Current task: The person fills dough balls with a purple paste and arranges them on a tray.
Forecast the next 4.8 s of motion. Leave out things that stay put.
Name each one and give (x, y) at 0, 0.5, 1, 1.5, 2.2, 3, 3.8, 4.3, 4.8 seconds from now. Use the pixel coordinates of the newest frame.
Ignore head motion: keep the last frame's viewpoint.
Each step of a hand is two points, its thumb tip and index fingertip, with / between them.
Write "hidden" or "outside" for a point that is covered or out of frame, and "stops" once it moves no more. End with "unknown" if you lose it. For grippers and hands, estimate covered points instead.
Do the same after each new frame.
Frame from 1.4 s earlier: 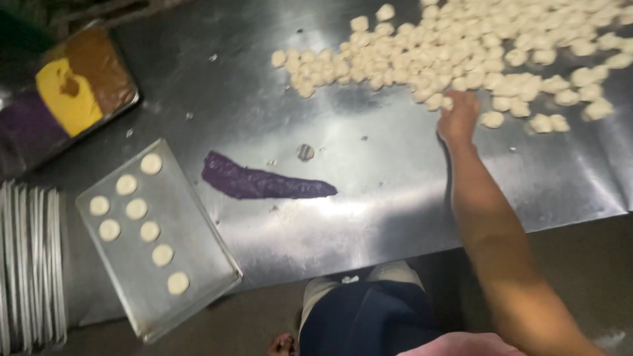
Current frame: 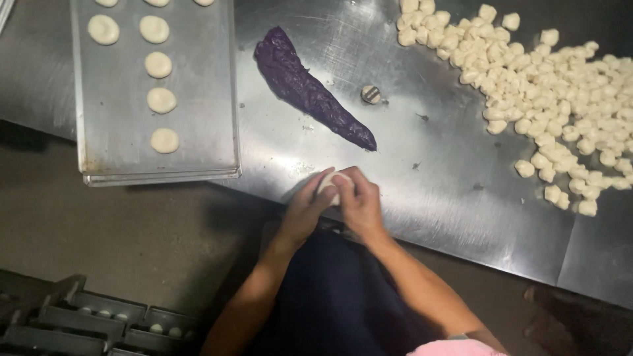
white dough ball: (331, 186) (260, 202) (255, 196) (273, 191) (312, 173) (298, 175) (333, 183) (333, 195) hidden
small piece of purple paste: hidden hidden hidden (388, 148) (318, 180) (302, 173) (333, 180) hidden hidden
left hand: (334, 190)/(336, 180) (256, 197)/(270, 193) (250, 193)/(260, 184) (275, 188)/(276, 174) (311, 178)/(318, 157) (289, 177)/(303, 154) (320, 187)/(330, 166) (329, 199)/(336, 184) (331, 188)/(330, 185)
right hand: (335, 179)/(333, 181) (355, 155)/(376, 134) (363, 137)/(375, 120) (390, 147)/(389, 139) (312, 186)/(312, 168) (301, 183)/(306, 156) (347, 191)/(350, 185) (337, 201)/(342, 186) (339, 186)/(340, 180)

